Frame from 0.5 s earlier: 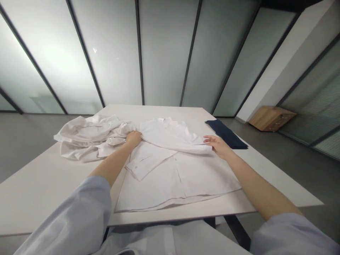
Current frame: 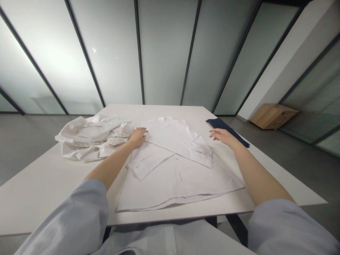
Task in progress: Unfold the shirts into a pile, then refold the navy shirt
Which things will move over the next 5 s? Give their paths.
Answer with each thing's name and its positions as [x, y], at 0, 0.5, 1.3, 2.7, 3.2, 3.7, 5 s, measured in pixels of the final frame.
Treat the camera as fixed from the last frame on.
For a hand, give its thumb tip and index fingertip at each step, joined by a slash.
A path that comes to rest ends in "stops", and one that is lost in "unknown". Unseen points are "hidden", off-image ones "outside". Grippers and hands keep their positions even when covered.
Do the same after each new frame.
white button-up shirt: [173, 160] [172, 162] [170, 172] [167, 178] [167, 179] [167, 179] [167, 147]
left hand: [144, 136]/[148, 134] [156, 143]/[155, 137] [156, 141]/[153, 136] [153, 133]/[154, 133] [149, 138]/[152, 138] [159, 141]/[157, 135] [166, 141]/[159, 134]
right hand: [210, 136]/[206, 135] [184, 148]/[185, 143] [179, 142]/[182, 136] [175, 132]/[175, 131] [179, 132]/[177, 134] [167, 139]/[169, 133] [168, 136]/[171, 130]

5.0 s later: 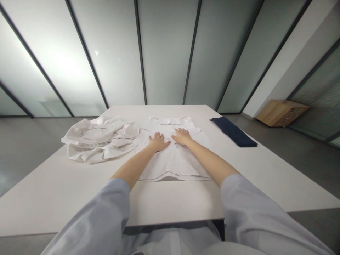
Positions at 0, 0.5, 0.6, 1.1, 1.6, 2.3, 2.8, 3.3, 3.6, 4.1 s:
white button-up shirt: [171, 147] [171, 139] [171, 139] [173, 139] [173, 139] [172, 136] [171, 131] [171, 132] [171, 138] [169, 137]
left hand: [170, 142]/[163, 135] [169, 142]/[162, 138] [171, 146]/[161, 139] [167, 148]/[163, 147] [163, 147]/[160, 149] [163, 152]/[165, 143] [150, 147]/[155, 142] [148, 143]/[152, 140] [149, 143]/[150, 144] [150, 136]/[151, 135]
right hand: [172, 136]/[175, 130] [173, 139]/[177, 134] [173, 138]/[176, 133] [182, 145]/[182, 142] [184, 147]/[183, 146] [178, 158]/[179, 144] [196, 145]/[189, 141] [193, 143]/[189, 141] [198, 146]/[191, 145] [189, 132]/[187, 132]

